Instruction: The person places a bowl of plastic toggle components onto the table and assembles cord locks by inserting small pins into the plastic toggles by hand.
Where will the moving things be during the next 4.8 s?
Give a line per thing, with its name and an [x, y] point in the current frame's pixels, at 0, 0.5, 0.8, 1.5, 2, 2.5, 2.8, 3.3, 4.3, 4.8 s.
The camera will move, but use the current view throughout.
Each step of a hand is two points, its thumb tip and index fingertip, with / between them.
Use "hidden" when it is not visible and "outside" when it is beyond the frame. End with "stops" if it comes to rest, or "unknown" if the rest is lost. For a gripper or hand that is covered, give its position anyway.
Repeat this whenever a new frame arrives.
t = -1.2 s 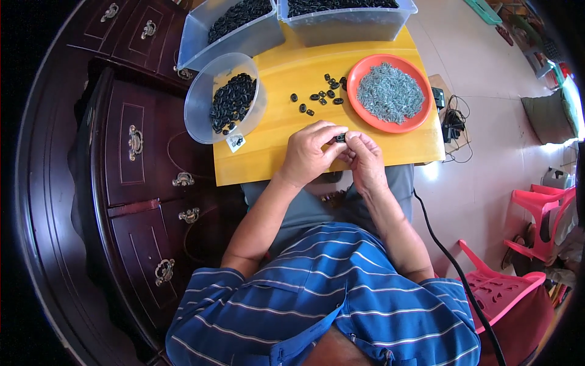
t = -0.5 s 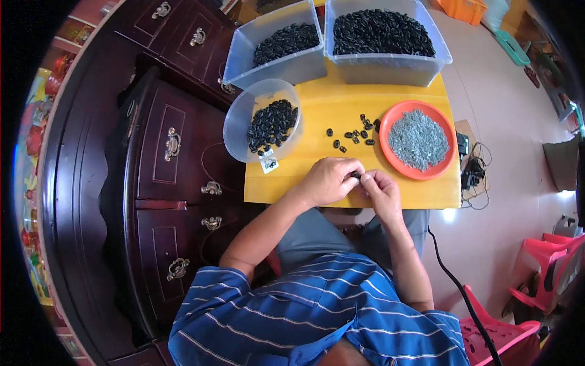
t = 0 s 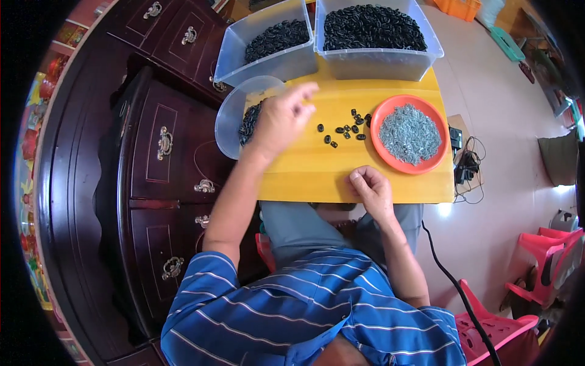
black oval toggle shell: [339, 130] [339, 130] [339, 137] [385, 185] [412, 180] [386, 182] [380, 179] [380, 176] [388, 180] [406, 182]
left hand: [310, 110]/[314, 91] [339, 132]/[339, 126] [339, 142]/[336, 138] [386, 156]/[386, 152] [389, 157]/[389, 156] [340, 128]/[342, 120] [345, 130]/[348, 124] [346, 136]/[346, 133] [383, 176]/[385, 177] [393, 163]/[396, 159]
right hand: [354, 174]/[351, 180] [354, 175]/[352, 180] [357, 174]/[354, 178] [390, 182]/[386, 178] [419, 180]/[414, 174] [389, 188]/[391, 180] [383, 184]/[385, 177] [382, 180]/[386, 173] [389, 185]/[391, 179] [408, 184]/[410, 177]

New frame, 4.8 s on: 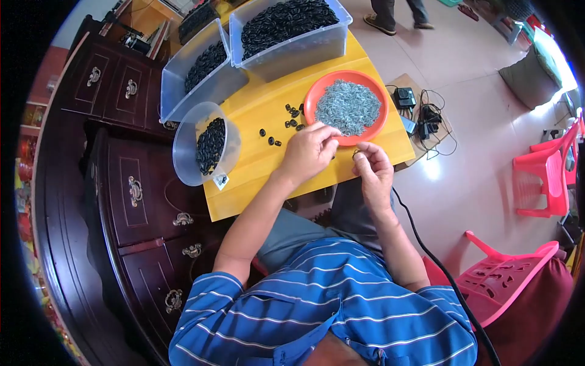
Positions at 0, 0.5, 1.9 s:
black oval toggle shell: [356, 155] [361, 149] [341, 171]
left hand: [335, 141]/[338, 136] [331, 140]/[335, 137] [333, 165]/[327, 161]
right hand: [358, 155]/[358, 149] [364, 151]/[362, 142] [344, 162]/[340, 163]

